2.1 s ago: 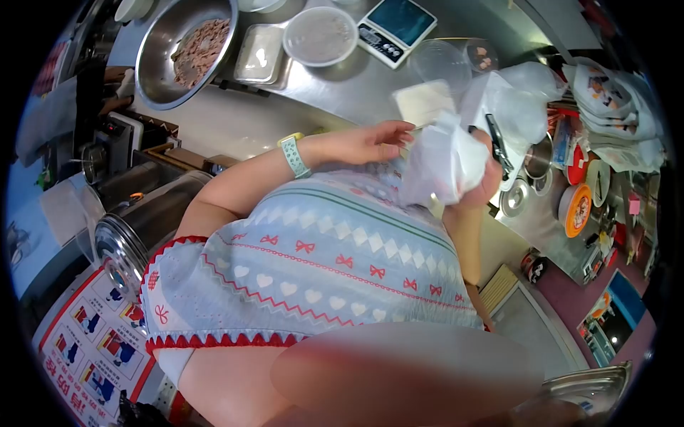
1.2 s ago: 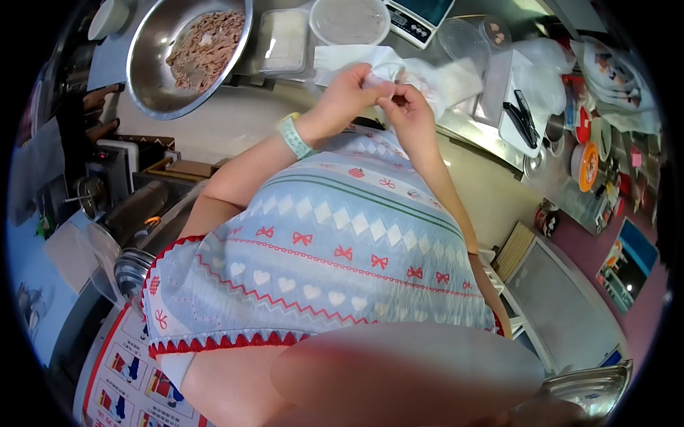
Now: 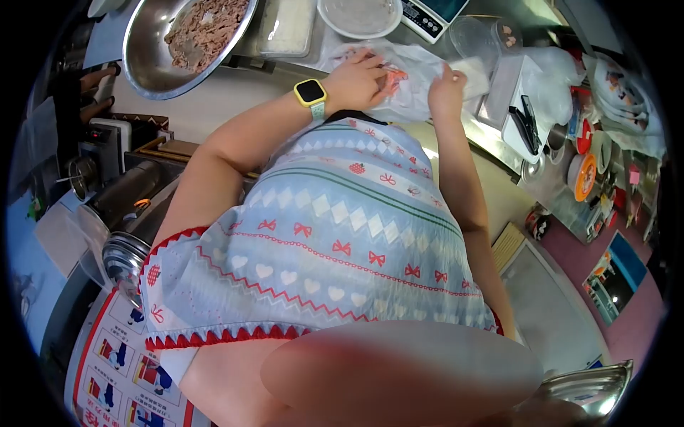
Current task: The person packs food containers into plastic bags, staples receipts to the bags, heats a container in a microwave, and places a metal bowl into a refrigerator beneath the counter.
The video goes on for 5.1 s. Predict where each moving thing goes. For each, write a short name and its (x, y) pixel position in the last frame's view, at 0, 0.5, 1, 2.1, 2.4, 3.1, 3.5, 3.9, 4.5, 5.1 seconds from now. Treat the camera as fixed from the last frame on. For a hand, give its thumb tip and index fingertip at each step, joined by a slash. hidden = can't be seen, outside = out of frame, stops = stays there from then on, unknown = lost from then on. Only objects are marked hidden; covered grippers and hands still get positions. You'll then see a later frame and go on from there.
white printed plastic bag: (400, 79) (368, 67) (386, 67) (383, 68) (383, 68) (383, 68) (387, 87) (416, 44) (397, 32) (321, 48)
round white lidded soup container: (360, 13) (360, 13) (360, 13) (354, 9) (359, 7) (379, 59) (375, 48) (362, 45) stops
left hand: (386, 98)/(380, 86) (342, 74)/(347, 65) (356, 77)/(363, 68) (309, 13)/(300, 10) (305, 7)/(310, 8) (334, 60)/(322, 53) (332, 35)/(329, 33) (312, 24)/(308, 19) (310, 36)/(307, 29) (260, 50)/(265, 58)
right hand: (426, 76)/(434, 62) (384, 74)/(389, 43) (412, 60)/(405, 47) (384, 2)/(384, 7) outside/(398, 0) (419, 56)/(421, 53) (412, 40)/(409, 42) (450, 37)/(455, 34) (382, 74)/(373, 59) (374, 54)/(367, 36)

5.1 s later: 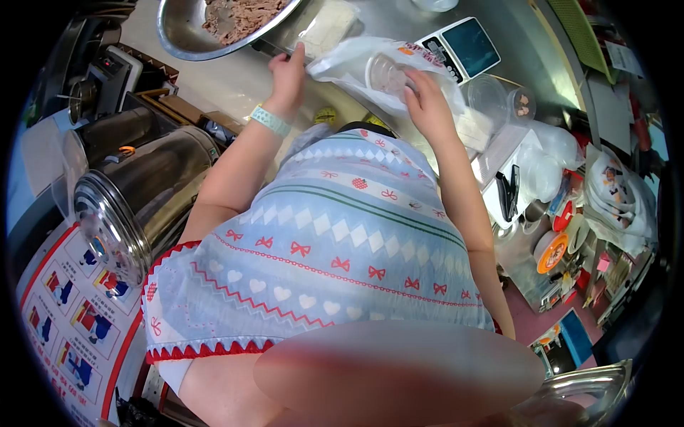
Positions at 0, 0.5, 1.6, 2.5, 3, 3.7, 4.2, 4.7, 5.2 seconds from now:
white printed plastic bag: (358, 66) (356, 64) (370, 85) stops
clear rectangular box of rice: (327, 29) (307, 48) (385, 81) stops
small round lidded container of brown food: hidden hidden hidden (218, 357) (198, 308) (255, 108) (350, 77) (408, 77) (467, 97)
left hand: (301, 45)/(301, 54) (289, 66)/(283, 73) (275, 62)/(287, 60) (232, 360)/(229, 367) (225, 341)/(219, 342) (220, 157)/(230, 120) (295, 90)/(317, 69) (378, 63)/(379, 61) (427, 113)/(441, 87)
right hand: (405, 91)/(405, 72) (435, 101)/(433, 87) (413, 72)/(386, 34) (223, 395)/(235, 412) (217, 270)/(215, 258) (304, 101)/(279, 65) (406, 97)/(401, 58) (432, 110)/(428, 100) (487, 105)/(474, 86)

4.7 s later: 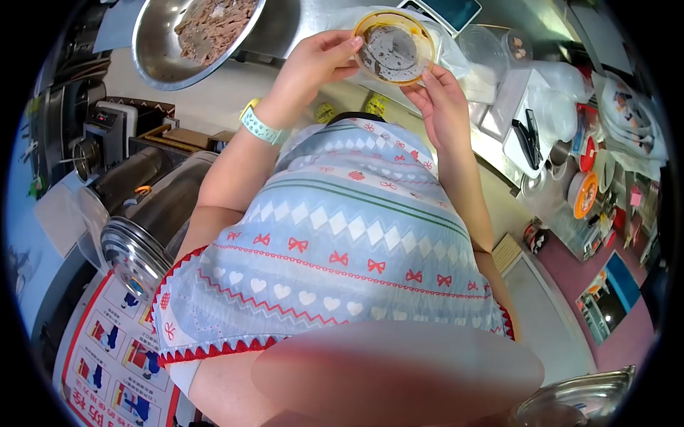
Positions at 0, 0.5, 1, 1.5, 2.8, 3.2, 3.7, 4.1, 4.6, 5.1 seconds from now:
white printed plastic bag: (444, 51) (444, 51) (444, 51) (444, 51) (382, 71) (385, 69) (383, 72) (395, 77) stops
small round lidded container of brown food: (392, 47) (457, 51) (461, 48) (429, 40) (413, 61) stops
left hand: (357, 42)/(359, 40) (422, 77)/(428, 48) (392, 69)/(388, 56) (349, 53)/(326, 36) (326, 27)/(333, 31) (327, 13)/(337, 12) (336, 37)/(342, 27) (355, 38)/(357, 25) (333, 47)/(338, 42) (345, 58)/(348, 54)
right hand: (426, 73)/(420, 65) (481, 55)/(462, 39) (492, 54)/(475, 41) (463, 46)/(449, 38) (450, 63)/(457, 49) (472, 44)/(463, 38) (435, 62)/(438, 54) (477, 55)/(480, 49) (363, 100)/(357, 97) (356, 87)/(355, 83)

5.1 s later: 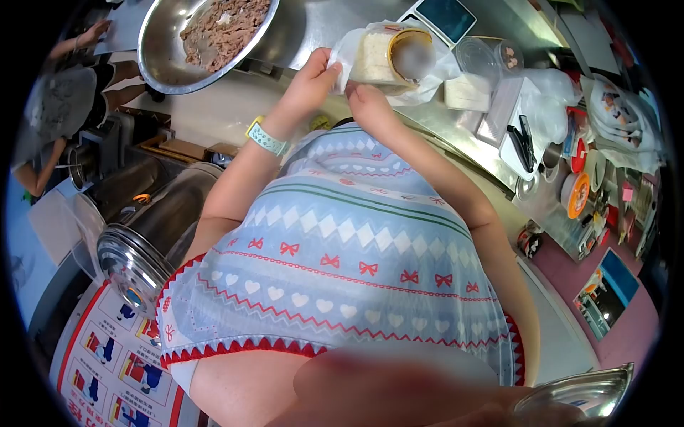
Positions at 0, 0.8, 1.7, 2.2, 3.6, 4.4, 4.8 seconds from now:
white printed plastic bag: (390, 83) (384, 83) (396, 75) (381, 74) (387, 73) (378, 62) (348, 64)
left hand: (339, 65)/(342, 61) (324, 62)/(327, 60) (320, 60)/(319, 48) (319, 50)/(304, 20) (326, 26)/(318, 2) (309, 43)/(295, 28) (318, 32)/(330, 31)
right hand: (349, 93)/(349, 90) (366, 100)/(366, 104) (360, 104)/(359, 95) (437, 57)/(458, 43) (462, 54)/(461, 23) (429, 59)/(459, 34) (374, 54)/(367, 41)

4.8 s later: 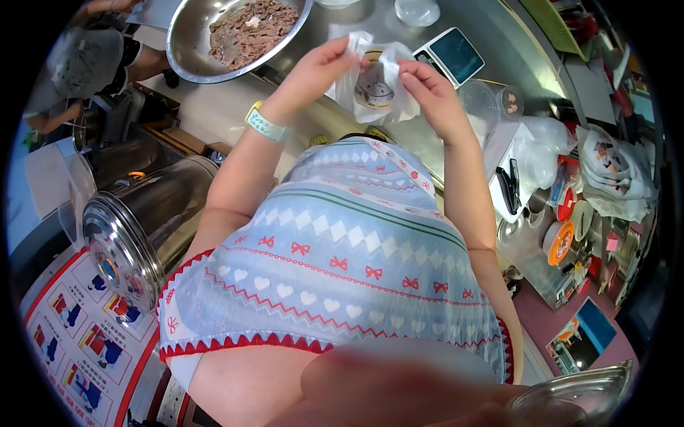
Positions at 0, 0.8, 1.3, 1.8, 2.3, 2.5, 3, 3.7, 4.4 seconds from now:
white printed plastic bag: (374, 88) (383, 96) (383, 96) (391, 103) (419, 96) (424, 96) (424, 99) (403, 84) (406, 84)
left hand: (355, 54)/(364, 56) (377, 74)/(388, 61) (377, 67)/(387, 43) (379, 71)/(390, 63) (407, 58)/(410, 57) (407, 67)/(410, 59) (407, 68)/(395, 71) (394, 47)/(379, 45) (409, 77)/(415, 59)
right hand: (398, 83)/(393, 72) (386, 67)/(381, 54) (387, 67)/(380, 62) (396, 65)/(390, 60) (422, 54)/(420, 48) (427, 56)/(429, 51) (430, 56)/(426, 56) (417, 88)/(421, 87) (411, 81)/(419, 77)

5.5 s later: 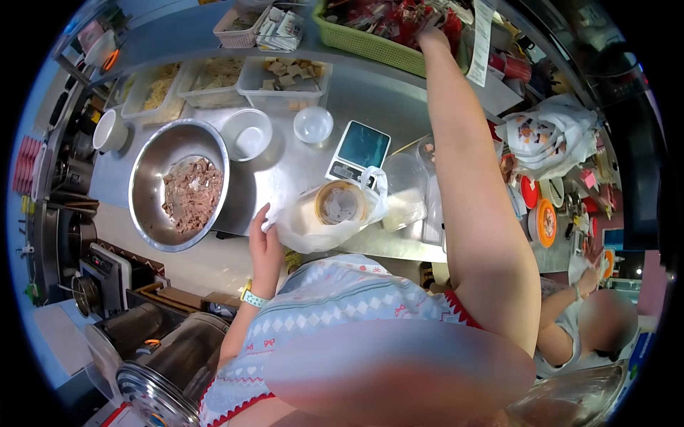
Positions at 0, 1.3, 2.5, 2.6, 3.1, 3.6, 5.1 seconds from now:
white printed plastic bag: (323, 219) (304, 228) (304, 223) (303, 222) (316, 223) (320, 237) (321, 236)
left hand: (271, 224)/(269, 205) (275, 227)/(270, 200) (274, 225)/(260, 198) (270, 226)/(256, 202) (283, 207)/(279, 196) (301, 224)/(310, 209) (307, 221)/(304, 217)
right hand: (412, 31)/(423, 34) (305, 197)/(304, 193) (301, 185)/(301, 173) (331, 173)/(334, 153) (347, 190)/(346, 182) (317, 216)/(311, 206) (323, 213)/(323, 209)

